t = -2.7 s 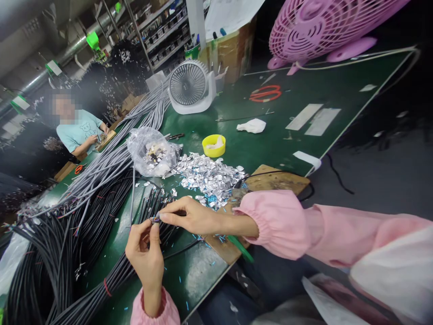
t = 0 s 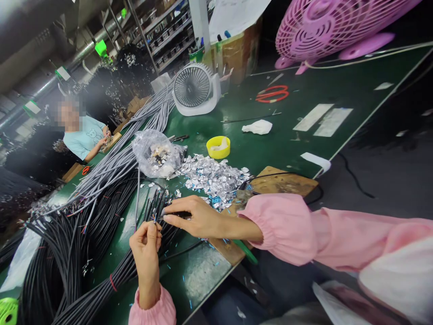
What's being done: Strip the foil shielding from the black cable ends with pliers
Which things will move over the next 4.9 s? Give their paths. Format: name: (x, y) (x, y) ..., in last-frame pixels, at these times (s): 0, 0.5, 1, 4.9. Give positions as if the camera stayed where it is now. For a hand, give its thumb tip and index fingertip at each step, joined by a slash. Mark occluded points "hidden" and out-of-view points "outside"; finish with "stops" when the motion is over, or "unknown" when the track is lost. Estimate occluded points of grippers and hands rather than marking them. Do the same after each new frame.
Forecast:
small dark pliers: (181, 215) (182, 215) (183, 214) (177, 204)
right hand: (164, 216)/(161, 218) (164, 215)/(161, 221) (165, 215)/(162, 219) (167, 208)/(177, 214)

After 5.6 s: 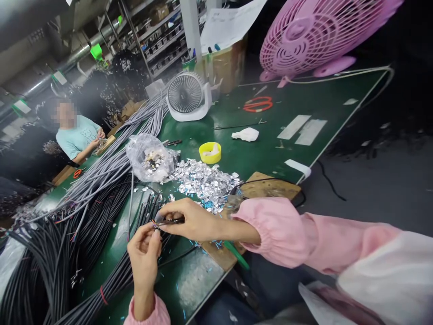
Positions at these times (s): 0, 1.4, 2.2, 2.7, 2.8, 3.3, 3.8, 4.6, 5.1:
small dark pliers: (172, 220) (176, 220) (176, 219) (173, 225) (174, 223) (174, 221) (174, 220) (170, 211) (176, 198)
black cable: (152, 235) (161, 235) (155, 237) (151, 237) (152, 237) (157, 236) (156, 236) (151, 226) hidden
left hand: (158, 230)/(159, 226) (160, 232)/(168, 224) (161, 230)/(167, 250) (160, 231)/(163, 238) (161, 231)/(164, 238) (161, 231)/(165, 240) (160, 229)/(165, 236) (148, 228)/(153, 217) (159, 231)/(162, 231)
right hand: (160, 227)/(157, 225) (167, 224)/(167, 227) (161, 226)/(162, 230) (166, 229)/(163, 232) (165, 229)/(162, 230) (165, 226)/(163, 230) (163, 226)/(162, 231) (161, 215)/(160, 219) (162, 201)/(163, 206)

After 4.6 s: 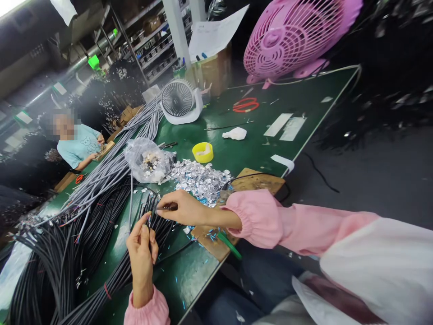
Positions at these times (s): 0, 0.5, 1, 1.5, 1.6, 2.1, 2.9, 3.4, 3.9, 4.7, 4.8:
small dark pliers: (167, 208) (172, 195) (172, 198) (170, 203) (167, 208) (168, 214) (168, 215) (170, 222) (171, 223) (170, 221) (169, 219)
black cable: hidden hidden hidden (155, 226) (152, 225) (151, 231) (153, 235) stops
left hand: (148, 224)/(153, 215) (159, 229)/(162, 229) (160, 224)/(162, 223) (153, 224)/(158, 223) (152, 224)/(157, 221) (153, 224)/(161, 226) (156, 225)/(161, 230) (165, 229)/(166, 220) (165, 229)/(164, 222) (166, 230)/(167, 230) (165, 229)/(165, 233)
right hand: (159, 211)/(158, 215) (159, 198)/(160, 203) (160, 201)/(159, 205) (161, 208)/(158, 211) (163, 212)/(156, 212) (161, 217)/(156, 220) (164, 218)/(158, 217) (168, 222)/(164, 227) (166, 224)/(160, 228) (167, 223)/(160, 226) (164, 222)/(158, 225)

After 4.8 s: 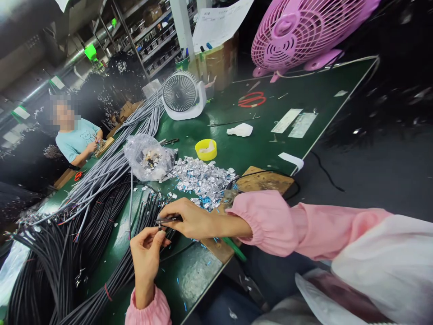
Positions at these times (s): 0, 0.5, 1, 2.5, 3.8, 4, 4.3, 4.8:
small dark pliers: (170, 219) (168, 223) (174, 234) (171, 211) (176, 229) stops
black cable: (154, 236) (153, 235) (150, 238) (152, 236) (147, 242) stops
left hand: (166, 230)/(166, 234) (163, 228)/(162, 236) (158, 226)/(162, 232) (155, 229)/(165, 240) (154, 234)/(156, 240) (155, 233)/(157, 238) (154, 230)/(161, 235) (153, 229)/(159, 236)
right hand: (164, 223)/(159, 226) (166, 225)/(161, 227) (165, 226)/(160, 228) (155, 218)/(157, 218) (168, 226)/(155, 228) stops

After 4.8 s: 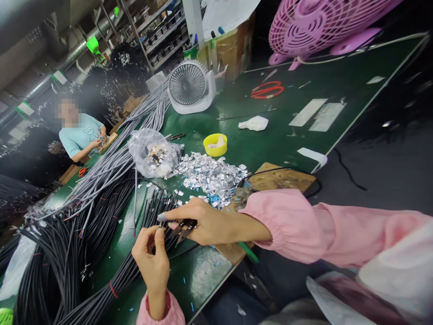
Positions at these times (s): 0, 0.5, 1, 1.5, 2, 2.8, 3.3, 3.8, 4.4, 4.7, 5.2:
small dark pliers: (183, 227) (181, 227) (183, 227) (179, 217) (178, 211) stops
left hand: (159, 228)/(165, 236) (161, 228)/(166, 232) (163, 231)/(165, 240) (168, 231)/(170, 241) (161, 231)/(164, 236) (163, 231)/(164, 233) (160, 231)/(164, 233) (158, 228)/(167, 236) (157, 228)/(168, 241) (157, 226)/(168, 244) (157, 229)/(163, 236)
right hand: (173, 223)/(159, 221) (172, 223)/(157, 216) (173, 228)/(160, 220) (168, 223)/(170, 224) (165, 219)/(161, 201) (169, 212)/(168, 208) (169, 212)/(169, 207) (170, 213)/(168, 209) (172, 213)/(169, 211) (171, 214)/(170, 213) (170, 218)/(167, 210)

